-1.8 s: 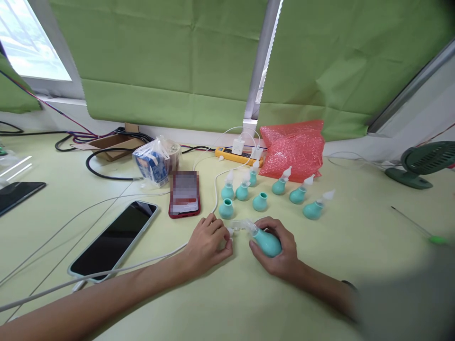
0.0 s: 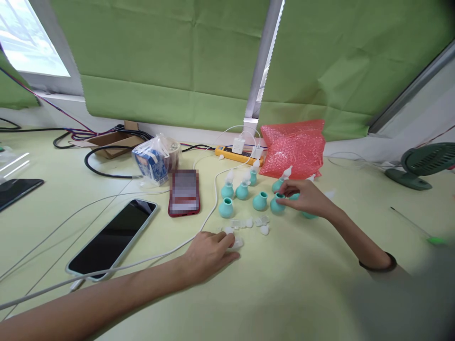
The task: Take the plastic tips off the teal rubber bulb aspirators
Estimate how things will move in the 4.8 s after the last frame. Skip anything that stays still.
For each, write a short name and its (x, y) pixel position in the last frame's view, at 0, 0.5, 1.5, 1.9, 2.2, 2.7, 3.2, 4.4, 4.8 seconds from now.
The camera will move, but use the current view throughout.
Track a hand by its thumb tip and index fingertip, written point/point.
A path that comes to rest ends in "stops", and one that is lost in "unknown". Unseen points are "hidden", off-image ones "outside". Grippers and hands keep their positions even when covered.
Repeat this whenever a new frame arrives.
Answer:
teal rubber bulb: (242, 191) (242, 191) (267, 173) (256, 285) (254, 255) (258, 271) (263, 256) stops
white pointed plastic tip: (247, 175) (247, 175) (303, 150) (243, 237) (251, 217) (230, 246) (226, 237) hidden hidden
clear plastic tube: (245, 182) (245, 182) (288, 161) (246, 254) (252, 230) (242, 252) (246, 237) (240, 240) (241, 239)
left hand: (236, 252)/(228, 248) (235, 256)/(231, 257) (234, 257)/(237, 252) (231, 261)/(233, 257) (231, 252)/(240, 245) (238, 251)/(237, 249) (232, 239)/(234, 223) (236, 243)/(237, 245) (234, 240)/(237, 241)
right hand: (277, 200)/(280, 196) (258, 190)/(251, 176) (266, 181)/(279, 167) (260, 303)/(258, 271) (258, 267)/(253, 241) (255, 279)/(239, 274) (255, 253)/(241, 246) (250, 256)/(247, 247) (254, 255)/(247, 250)

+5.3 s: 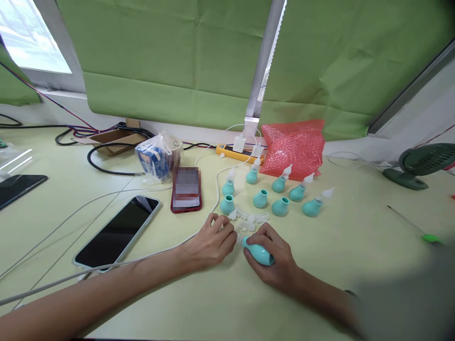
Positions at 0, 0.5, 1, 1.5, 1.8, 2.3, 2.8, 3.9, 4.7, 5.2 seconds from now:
teal rubber bulb: (259, 253) (272, 241) (259, 263) (274, 258) (274, 222) (243, 195) stops
teal rubber bulb: (228, 189) (228, 189) (228, 189) (228, 189) (228, 189) (228, 189) (229, 185) (258, 262) (255, 269) (256, 266)
clear plastic tube: (242, 236) (247, 230) (237, 266) (239, 253) (245, 236) (245, 236) (245, 236) hidden hidden hidden
clear plastic tube: (230, 180) (230, 180) (230, 180) (230, 180) (230, 180) (230, 180) (231, 176) (245, 250) (245, 243) (246, 239)
left hand: (233, 238)/(234, 239) (232, 228)/(232, 232) (251, 279)/(235, 261) (248, 267)/(239, 255) (231, 236)/(233, 233) (231, 239)/(232, 235) (231, 244)/(232, 242) (240, 246)/(220, 251) (244, 248)/(241, 244) (235, 244)/(240, 241)
right hand: (251, 251)/(246, 247) (259, 239)/(263, 233) (249, 276)/(248, 259) (280, 278)/(264, 256) (275, 223)/(270, 211) (244, 190)/(247, 191) (230, 170)/(236, 174) (246, 253)/(241, 246) (250, 238)/(245, 248) (248, 233)/(245, 246)

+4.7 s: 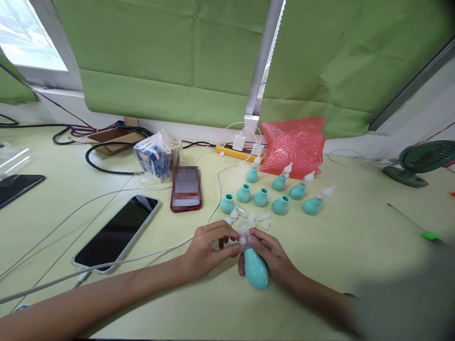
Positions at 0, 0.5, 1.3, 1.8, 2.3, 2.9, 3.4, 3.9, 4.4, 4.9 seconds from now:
teal rubber bulb: (256, 269) (257, 265) (268, 255) (258, 260) (254, 281) (258, 288) (245, 297) (248, 255) (298, 228) (287, 224)
clear plastic tube: (245, 242) (246, 238) (255, 232) (241, 253) hidden hidden (226, 277) (218, 257) (253, 238) (253, 238)
left hand: (244, 247)/(242, 244) (235, 243)/(240, 240) (239, 225)/(237, 233) (238, 236)/(236, 233) (247, 269)/(231, 278) (230, 218)/(228, 223) (237, 248)/(230, 251) (230, 253)/(225, 259) (235, 264)/(229, 263) (232, 247)/(226, 247)
right hand: (250, 237)/(245, 247) (248, 232)/(245, 245) (258, 228)/(255, 239) (240, 267)/(239, 256) (233, 296)/(246, 290) (241, 310)/(236, 292) (232, 317)/(228, 300) (241, 250)/(238, 244) (295, 221)/(291, 216) (284, 220)/(287, 217)

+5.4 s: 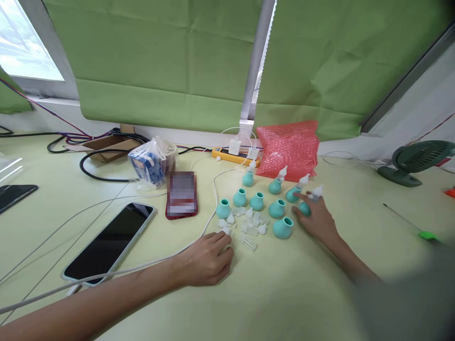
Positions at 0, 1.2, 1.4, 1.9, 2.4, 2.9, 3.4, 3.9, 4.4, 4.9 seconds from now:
teal rubber bulb: (305, 207) (241, 254) (242, 252) (240, 268) (245, 265) (247, 260) (247, 259) (246, 257) (247, 259) (250, 253)
white pointed plastic tip: (318, 191) (225, 249) (225, 231) hidden hidden hidden hidden hidden hidden hidden
clear plastic tube: (312, 198) (233, 250) (235, 246) (230, 261) (236, 244) (238, 240) stops
left hand: (230, 258)/(227, 260) (231, 244)/(220, 245) (229, 238)/(225, 231) (223, 237)/(241, 221) (230, 252)/(232, 248) (230, 243)/(237, 236) (227, 248)/(230, 247) (228, 239)/(231, 237) (226, 251)/(227, 246) (225, 241)/(224, 243)
right hand: (296, 206)/(298, 193) (233, 272)/(229, 263) (234, 270)/(229, 261) (235, 282)/(226, 278) (239, 273)/(234, 249) (239, 270)/(238, 244) (238, 267)/(238, 240) (239, 264)/(238, 238) (239, 266)/(238, 238) (241, 259)/(242, 235)

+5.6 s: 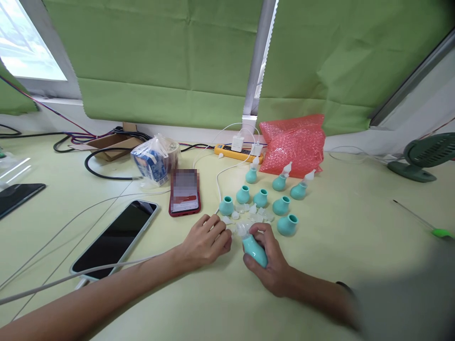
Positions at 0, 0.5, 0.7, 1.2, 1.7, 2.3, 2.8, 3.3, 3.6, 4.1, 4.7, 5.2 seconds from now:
teal rubber bulb: (255, 251) (254, 257) (254, 260) (248, 268) (251, 300) (248, 251) (248, 227) (245, 212) (247, 211) (260, 178) (256, 186) (256, 186)
teal rubber bulb: (279, 183) (279, 183) (279, 183) (279, 183) (279, 183) (279, 183) (279, 183) (279, 183) (279, 183) (279, 183) (279, 183) (269, 192)
white pointed plastic tip: (288, 168) (288, 168) (288, 168) (288, 168) (288, 168) (288, 168) (288, 168) (288, 168) (288, 168) (288, 168) (288, 168) (291, 192)
clear plastic tube: (243, 232) (243, 237) (240, 247) (231, 265) (234, 273) hidden hidden hidden hidden hidden hidden hidden
left hand: (229, 234)/(227, 239) (233, 240)/(229, 243) (225, 236)/(234, 238) (250, 276)/(228, 271) (243, 252)/(225, 274) (229, 249)/(229, 248) (236, 262)/(237, 262) (231, 247)/(225, 246) (233, 251)/(233, 249) (234, 247)/(230, 248) (233, 249)/(235, 249) (234, 259)/(234, 243)
right hand: (246, 257)/(249, 238) (246, 262)/(246, 240) (250, 264)/(244, 245) (242, 271)/(238, 264) (238, 303)/(241, 296) (246, 259)/(244, 241) (251, 235)/(247, 224) (249, 226)/(244, 226) (256, 219)/(253, 219) (261, 177)/(260, 172) (282, 173)/(280, 158) (285, 197)/(289, 193)

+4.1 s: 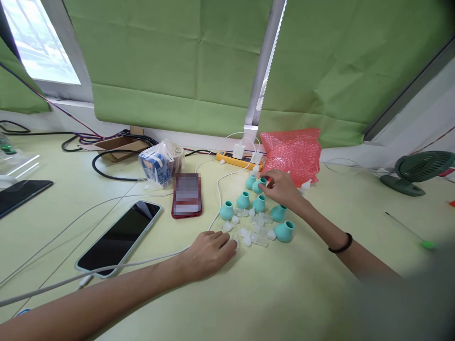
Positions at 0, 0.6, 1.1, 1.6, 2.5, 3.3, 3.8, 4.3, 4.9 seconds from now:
teal rubber bulb: (276, 190) (276, 190) (268, 197) (220, 248) (218, 249) (221, 252) (221, 246) stops
white pointed plastic tip: (284, 177) (284, 177) (287, 197) (248, 250) hidden hidden hidden hidden hidden
left hand: (233, 249)/(229, 250) (232, 251)/(234, 251) (233, 259)/(235, 243) (235, 253)/(231, 250) (232, 248)/(231, 239) (232, 247)/(221, 243) (231, 244)/(220, 241) (232, 246)/(222, 242) (228, 236)/(216, 235)
right hand: (260, 184)/(259, 179) (280, 181)/(278, 167) (282, 202)/(286, 199) (251, 259)/(251, 271) (241, 243)/(237, 241) (237, 241)/(233, 239) (235, 242)/(231, 242) (239, 244)/(238, 246) (242, 237)/(242, 239)

